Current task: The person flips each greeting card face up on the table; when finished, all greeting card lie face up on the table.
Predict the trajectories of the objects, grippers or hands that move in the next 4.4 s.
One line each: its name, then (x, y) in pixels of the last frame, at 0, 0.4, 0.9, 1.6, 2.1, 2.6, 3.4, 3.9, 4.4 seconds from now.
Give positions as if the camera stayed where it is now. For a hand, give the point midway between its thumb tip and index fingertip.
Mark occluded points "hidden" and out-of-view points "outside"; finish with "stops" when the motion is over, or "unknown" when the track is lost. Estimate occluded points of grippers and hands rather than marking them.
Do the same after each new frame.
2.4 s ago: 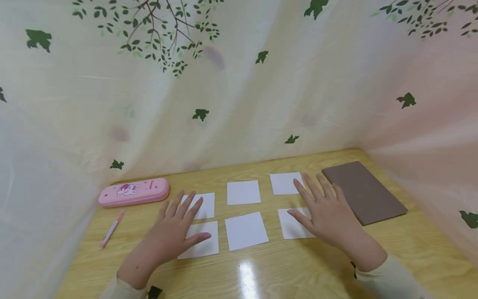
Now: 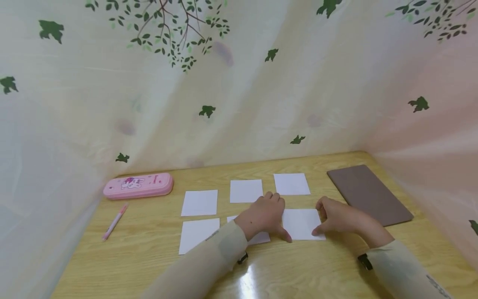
white birthday card with colorful drawing: (303, 224) (303, 224) (304, 224) (303, 225) (303, 222) (304, 218) (305, 203) (306, 195) (310, 193)
left hand: (287, 223) (287, 223) (287, 223) (286, 222) (288, 212) (288, 203) (290, 197) (291, 196) (295, 202)
right hand: (316, 222) (316, 221) (316, 220) (316, 219) (317, 215) (318, 212) (321, 200) (319, 191) (321, 195)

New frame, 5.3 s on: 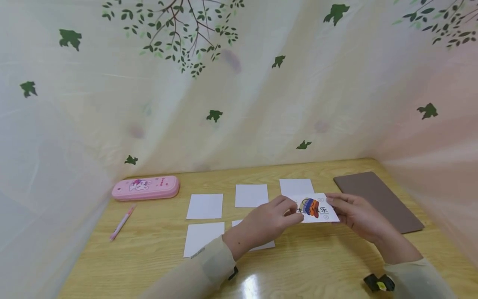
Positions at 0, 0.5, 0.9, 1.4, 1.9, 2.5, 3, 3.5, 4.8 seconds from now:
white birthday card with colorful drawing: (313, 208) (313, 211) (316, 209) (314, 208) (312, 217) (310, 228) stops
left hand: (296, 216) (296, 220) (287, 204) (290, 195) (291, 205) (289, 218) (291, 213) (292, 213) (242, 232)
right hand: (327, 197) (328, 201) (334, 198) (332, 199) (328, 208) (324, 219) (323, 216) (321, 212) (267, 221)

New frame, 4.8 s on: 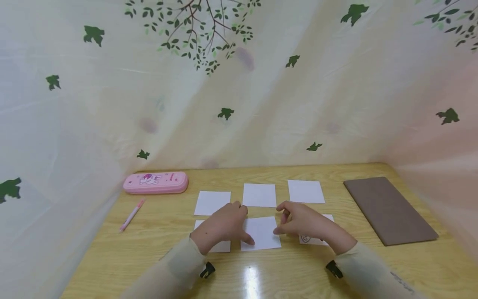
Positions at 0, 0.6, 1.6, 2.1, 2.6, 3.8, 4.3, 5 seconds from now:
white card with pink blossoms: (261, 233) (261, 233) (262, 233) (261, 233) (263, 230) (262, 216) (263, 209) (266, 201)
left hand: (250, 231) (247, 235) (248, 233) (248, 229) (249, 217) (246, 203) (247, 201) (251, 202)
right hand: (276, 221) (275, 226) (275, 225) (276, 224) (279, 222) (279, 206) (282, 200) (284, 195)

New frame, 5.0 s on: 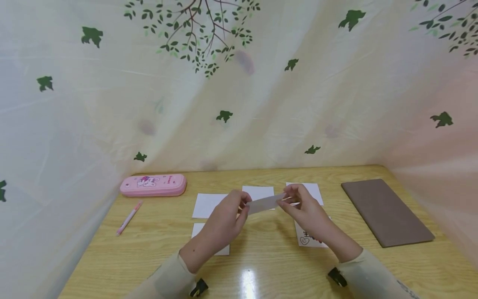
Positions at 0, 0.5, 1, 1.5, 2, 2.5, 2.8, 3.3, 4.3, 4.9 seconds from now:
white card with pink blossoms: (265, 203) (263, 198) (269, 196) (267, 201) (267, 205) (267, 206) (267, 206) (265, 209) (261, 226) (262, 227)
left hand: (250, 204) (246, 204) (249, 206) (249, 214) (250, 218) (250, 220) (246, 209) (245, 199) (245, 217) (246, 220)
right hand: (283, 197) (285, 199) (283, 196) (283, 191) (284, 194) (283, 195) (284, 196) (283, 199) (274, 214) (274, 216)

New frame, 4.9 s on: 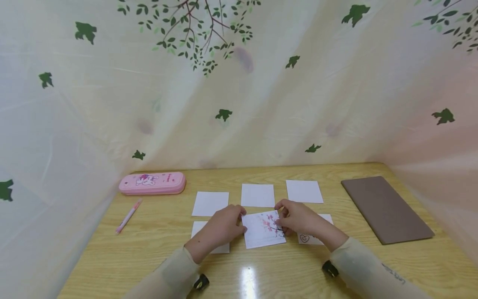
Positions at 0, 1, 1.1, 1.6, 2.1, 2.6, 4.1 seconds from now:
left hand: (247, 222) (225, 226) (222, 227) (207, 232) (199, 238) (197, 238) (194, 228)
right hand: (276, 218) (257, 214) (253, 215) (232, 224) (226, 234) (227, 240) (226, 225)

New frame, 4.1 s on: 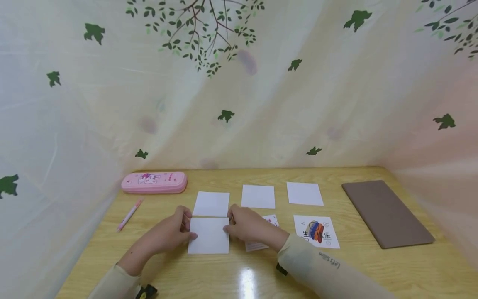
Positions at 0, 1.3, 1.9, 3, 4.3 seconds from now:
dark floral card with white back: (208, 236) (211, 219) (213, 209) (215, 202) (221, 211)
left hand: (194, 227) (194, 211) (196, 210) (198, 212) (204, 223)
right hand: (227, 225) (230, 210) (231, 202) (238, 200) (238, 196)

